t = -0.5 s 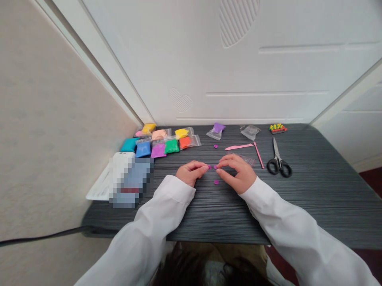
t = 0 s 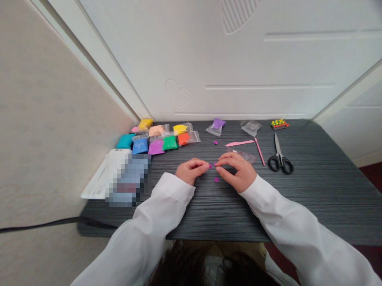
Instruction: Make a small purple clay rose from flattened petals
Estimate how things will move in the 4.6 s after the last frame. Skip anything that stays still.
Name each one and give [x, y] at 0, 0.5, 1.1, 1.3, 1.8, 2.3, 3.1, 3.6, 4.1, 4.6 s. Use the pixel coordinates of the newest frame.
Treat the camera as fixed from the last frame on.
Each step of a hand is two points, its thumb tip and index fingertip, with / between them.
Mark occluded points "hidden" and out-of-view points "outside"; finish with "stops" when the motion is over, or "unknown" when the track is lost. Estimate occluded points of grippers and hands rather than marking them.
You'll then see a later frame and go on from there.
left hand: [210, 166]/[209, 166] [211, 168]/[210, 167] [212, 169]/[211, 168] [212, 169]/[211, 168] [212, 170]/[211, 169] [209, 166]/[208, 167] [210, 168]/[208, 171] [210, 170]/[211, 170] [212, 172]/[212, 170] [213, 173]/[212, 173]

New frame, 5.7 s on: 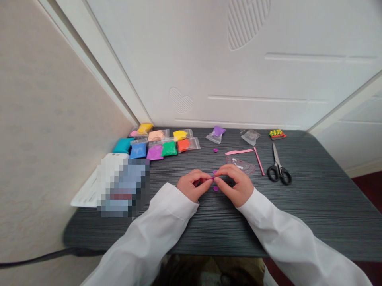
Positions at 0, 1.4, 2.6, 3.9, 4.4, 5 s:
flattened purple clay petal: [213, 179] [213, 178] [227, 164] [227, 164] [227, 164] [209, 186]
flattened purple clay petal: [215, 188] [215, 188] [217, 189] [217, 188] [215, 187] [203, 182]
left hand: [212, 181]/[213, 181] [211, 180]/[211, 181] [217, 188]/[218, 185] [217, 187]/[218, 187] [214, 184]/[215, 185] [201, 181]/[203, 179]
right hand: [218, 180]/[215, 177] [217, 181]/[215, 181] [232, 166]/[231, 166] [232, 167]/[230, 167] [232, 166]/[230, 167] [212, 186]/[211, 187]

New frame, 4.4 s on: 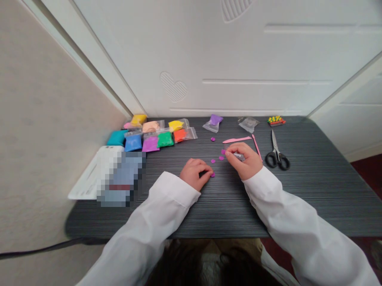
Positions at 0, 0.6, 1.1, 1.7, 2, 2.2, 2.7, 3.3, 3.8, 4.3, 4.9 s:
flattened purple clay petal: [223, 152] [206, 174] [204, 171] stops
flattened purple clay petal: [213, 175] [200, 171] [199, 170] [199, 171] [199, 171] [199, 171] [200, 171] stops
left hand: [212, 172]/[212, 173] [198, 170]/[200, 168] [194, 180]/[201, 174] [195, 180]/[200, 173] [195, 181]/[201, 174] [195, 180]/[200, 175] [195, 181]/[201, 174] [200, 175]/[199, 170] [195, 175]/[200, 172] [198, 175]/[201, 173] [200, 175]/[202, 174]
right hand: [228, 154]/[227, 155] [210, 174]/[208, 175] [208, 171]/[207, 172] [206, 171]/[207, 173] [206, 171]/[208, 173] [207, 172]/[208, 173] stops

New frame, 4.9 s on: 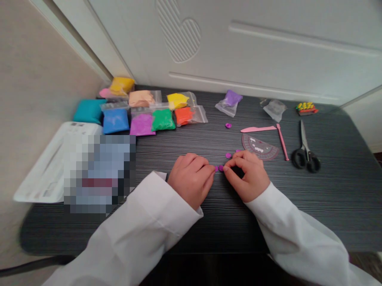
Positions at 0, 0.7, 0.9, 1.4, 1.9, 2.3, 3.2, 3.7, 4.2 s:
flattened purple clay petal: [221, 168] hidden hidden [267, 184] [228, 163] [227, 165] [226, 169] [220, 173] [218, 169]

